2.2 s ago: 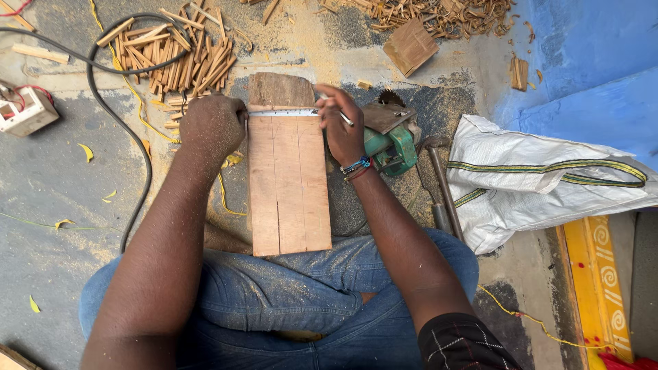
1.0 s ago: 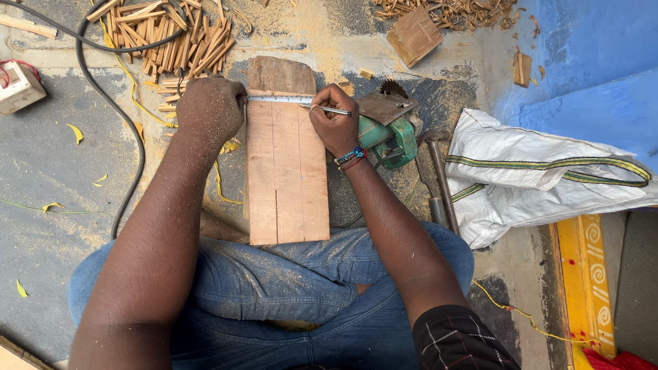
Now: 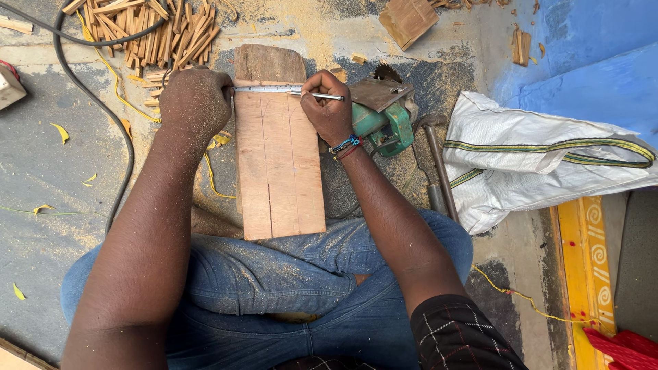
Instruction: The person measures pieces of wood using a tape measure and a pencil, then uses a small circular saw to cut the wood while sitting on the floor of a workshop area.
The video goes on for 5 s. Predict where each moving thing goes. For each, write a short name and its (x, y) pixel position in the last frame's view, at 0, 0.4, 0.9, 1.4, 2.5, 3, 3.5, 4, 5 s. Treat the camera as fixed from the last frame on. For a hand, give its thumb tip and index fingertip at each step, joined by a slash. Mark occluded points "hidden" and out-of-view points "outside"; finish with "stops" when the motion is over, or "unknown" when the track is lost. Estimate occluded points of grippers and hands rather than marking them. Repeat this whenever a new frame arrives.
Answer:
white tape measure: (252, 89) (252, 89) (250, 90) (250, 89) (249, 89) (250, 89) (255, 84) (227, 118) (166, 193)
silver and black pencil: (321, 96) (318, 96) (317, 95) (317, 96) (316, 94) (316, 93) (327, 91) (343, 103) (334, 136)
left hand: (228, 86)/(227, 86) (228, 86)/(227, 87) (228, 88)/(225, 88) (227, 86)/(226, 87) (227, 87)/(223, 89) (226, 86)/(224, 87) (224, 92)/(223, 91) (195, 106)/(169, 101) outside
right hand: (305, 92)/(305, 93) (302, 94)/(303, 95) (299, 92)/(301, 94) (300, 93)/(301, 94) (298, 93)/(301, 95) (298, 93)/(301, 94) (311, 87)/(311, 90) (326, 91)/(316, 86) (317, 128)/(312, 127)

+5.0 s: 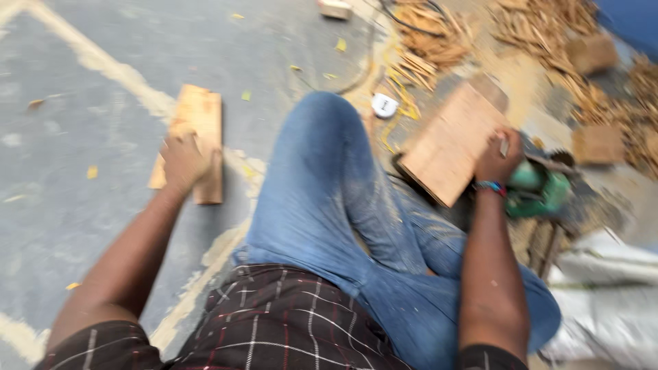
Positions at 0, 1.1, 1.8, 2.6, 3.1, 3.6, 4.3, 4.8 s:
silver and black pencil: (504, 146) (496, 157) (484, 188) (459, 176) stops
narrow plywood strip with dark patch: (209, 144) (272, 65) (447, 127) (438, 132) stops
left hand: (214, 145)/(191, 127) (234, 75)/(289, 88) (434, 135)/(429, 114) (439, 156)/(457, 124) stops
right hand: (498, 133)/(495, 132) (495, 147)/(492, 144) (476, 171)/(478, 164) (440, 178)/(460, 161) stops

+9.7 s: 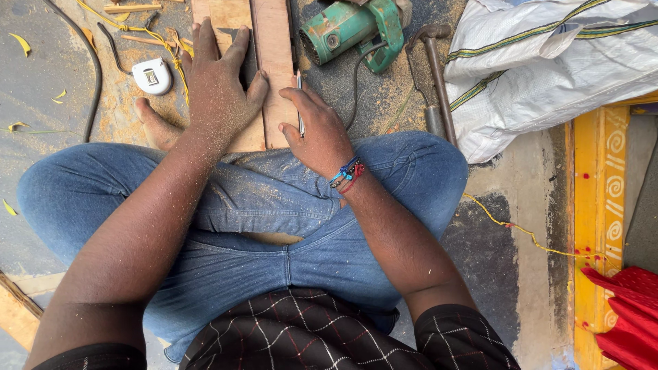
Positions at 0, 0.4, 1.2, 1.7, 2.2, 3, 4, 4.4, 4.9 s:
white tape measure: (152, 76) (152, 76) (152, 76) (152, 76) (152, 76) (152, 76) (152, 76) (143, 39) outside
silver and black pencil: (300, 105) (300, 107) (274, 26) outside (284, 56) (325, 183) (325, 178) (333, 160) (338, 73)
narrow plywood strip with dark patch: (237, 62) (237, 63) (238, 46) (238, 44) (239, 38) (21, 100) (52, 220) stops
left hand: (261, 77)/(241, 28) (261, 78)/(241, 30) (241, 64)/(237, 27) (238, 61)/(232, 24) (241, 59)/(231, 20) outside outside (167, 104)/(169, 82) outside
right hand: (283, 128)/(283, 91) (283, 128)/(283, 90) (274, 47)/(276, 8) outside (283, 117)/(278, 119) (312, 196)/(308, 178) (313, 185)/(304, 172) (320, 164)/(311, 151) (325, 68)/(313, 68)

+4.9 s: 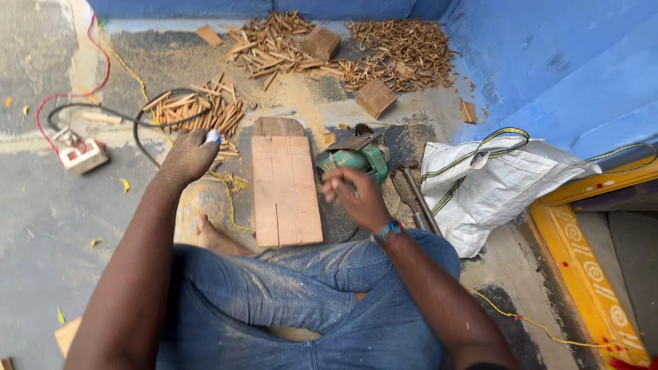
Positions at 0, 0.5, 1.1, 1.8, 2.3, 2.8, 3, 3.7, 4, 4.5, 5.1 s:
white tape measure: (212, 139) (290, 135) (242, 145) (244, 150) (247, 148) (244, 151) (245, 153) (245, 154) (245, 150) (245, 192) (243, 239)
silver and black pencil: (341, 182) (322, 129) (334, 134) (329, 138) (331, 137) (325, 132) (325, 131) (325, 133) (324, 129) (337, 176) (329, 207)
left hand: (217, 141)/(208, 139) (286, 141)/(290, 120) (240, 142)/(255, 120) (239, 154)/(255, 132) (244, 159)/(255, 132) (243, 154)/(253, 133) (241, 158)/(254, 135) (245, 157)/(254, 137) (242, 153)/(252, 132) (239, 208)/(255, 179) (242, 266)/(250, 227)
right hand: (333, 179)/(325, 180) (307, 138)/(304, 128) (319, 137)/(321, 136) (313, 140)/(317, 137) (314, 137)/(317, 133) (313, 138)/(313, 134) (313, 138)/(314, 135) (313, 139)/(315, 137) (314, 136)/(315, 133) (328, 180)/(328, 178) (322, 219)/(325, 214)

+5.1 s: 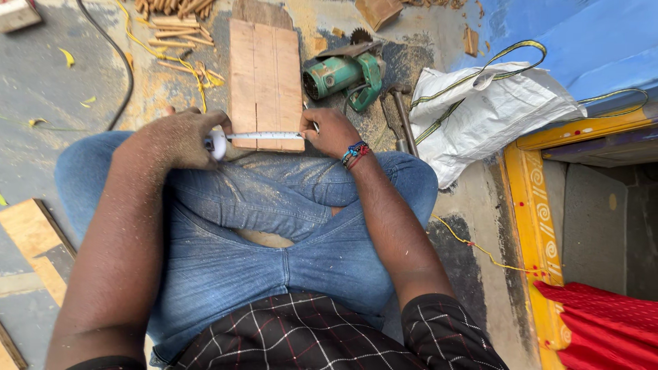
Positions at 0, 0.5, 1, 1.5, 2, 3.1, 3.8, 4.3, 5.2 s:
white tape measure: (216, 144) (221, 142) (227, 136) (258, 133) (288, 146) hidden hidden hidden (239, 132)
silver and black pencil: (313, 122) (313, 121) (319, 120) (322, 120) (293, 130) hidden hidden hidden (253, 141)
left hand: (213, 170)/(224, 130) (212, 168)/(226, 123) (221, 158)/(231, 117) (260, 156)/(261, 116) (283, 152)/(280, 118) (275, 65)/(286, 39) (256, 180)/(260, 176) (244, 177)/(258, 172) (268, 131)/(275, 64)
right hand: (304, 134)/(307, 129) (305, 136)/(310, 130) (310, 129)/(315, 124) (304, 114)/(302, 83) (292, 155)/(296, 97) (304, 165)/(326, 148) (320, 182)/(336, 170) (391, 68)/(386, 81) (374, 69)/(360, 73)

